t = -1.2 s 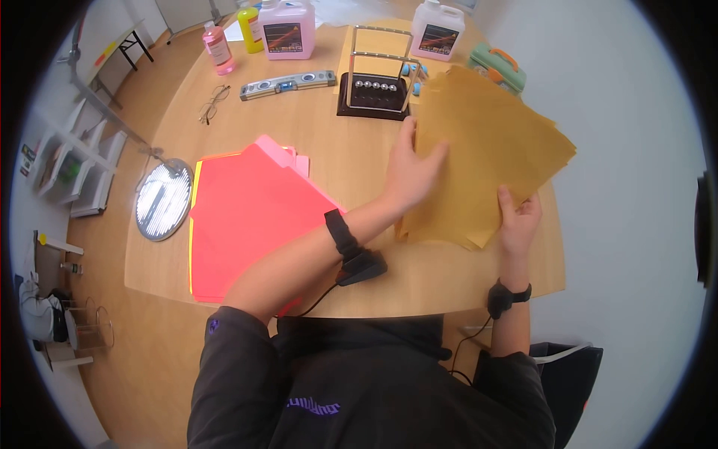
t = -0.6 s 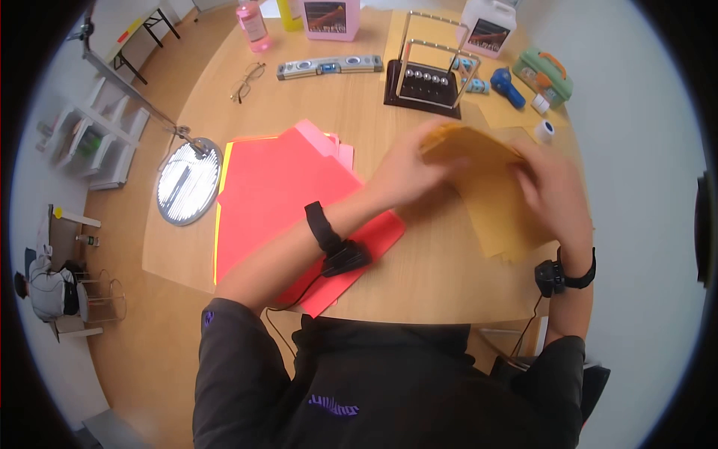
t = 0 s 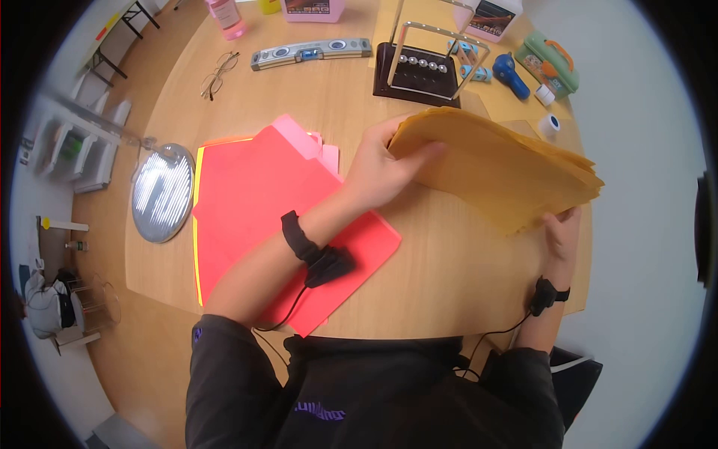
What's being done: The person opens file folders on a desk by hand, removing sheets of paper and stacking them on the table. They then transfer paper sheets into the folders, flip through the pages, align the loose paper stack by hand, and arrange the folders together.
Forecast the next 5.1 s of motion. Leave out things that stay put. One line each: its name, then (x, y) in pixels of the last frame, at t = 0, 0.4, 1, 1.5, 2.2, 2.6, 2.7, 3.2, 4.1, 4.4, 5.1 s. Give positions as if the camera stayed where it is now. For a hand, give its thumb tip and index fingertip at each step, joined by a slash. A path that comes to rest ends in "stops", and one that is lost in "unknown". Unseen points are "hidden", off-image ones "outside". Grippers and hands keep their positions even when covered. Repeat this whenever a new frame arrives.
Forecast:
stack of yellow-brown paper sheets: (494, 166) (494, 167) (499, 169) (503, 164) (503, 158) (500, 172) (501, 167) (499, 153) (493, 176) (568, 234) (564, 235)
left hand: (442, 148)/(443, 123) (442, 150)/(438, 124) (454, 156)/(433, 116) (443, 161)/(441, 130) (434, 166)/(447, 148) (401, 162)/(430, 142) (410, 162)/(429, 142) (436, 159)/(440, 136) (433, 174)/(438, 145) (434, 172)/(430, 155) (228, 245)/(197, 213)
right hand: (545, 211)/(563, 179) (534, 204)/(550, 181) (556, 209)/(566, 189) (532, 199)/(546, 181) (525, 194)/(529, 177) (516, 205)/(520, 189) (517, 204)/(524, 187) (539, 200)/(547, 188) (531, 211)/(531, 195) (573, 265)/(572, 255) (521, 293)/(525, 288)

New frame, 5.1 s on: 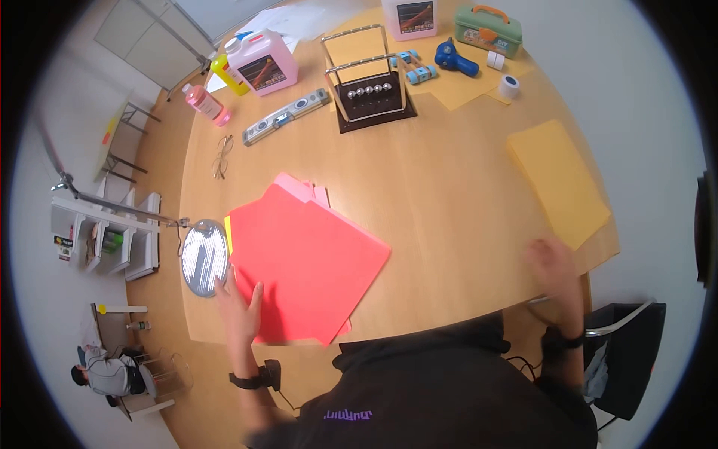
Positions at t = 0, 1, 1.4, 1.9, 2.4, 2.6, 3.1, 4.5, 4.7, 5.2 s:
stack of red and colored file folders: (303, 260) (308, 257) (320, 163) (384, 143) (399, 145) (393, 166) (408, 220) (426, 210) stops
left hand: (261, 284)/(233, 264) (265, 275)/(259, 258) (270, 245)/(250, 222) (320, 170)/(284, 135) (328, 165)/(331, 145) (339, 168)/(347, 160) (353, 210)/(365, 193) (341, 203)/(339, 165) (341, 198)/(340, 166) (338, 197)/(344, 168)
right hand: (525, 256)/(531, 250) (397, 322)/(379, 284) (402, 200)/(401, 164) (461, 160)/(463, 127) (440, 177)/(438, 160) (439, 185)/(429, 174) (446, 172)/(438, 153) (448, 161)/(454, 137) (451, 160)/(455, 139) (454, 156)/(456, 135)

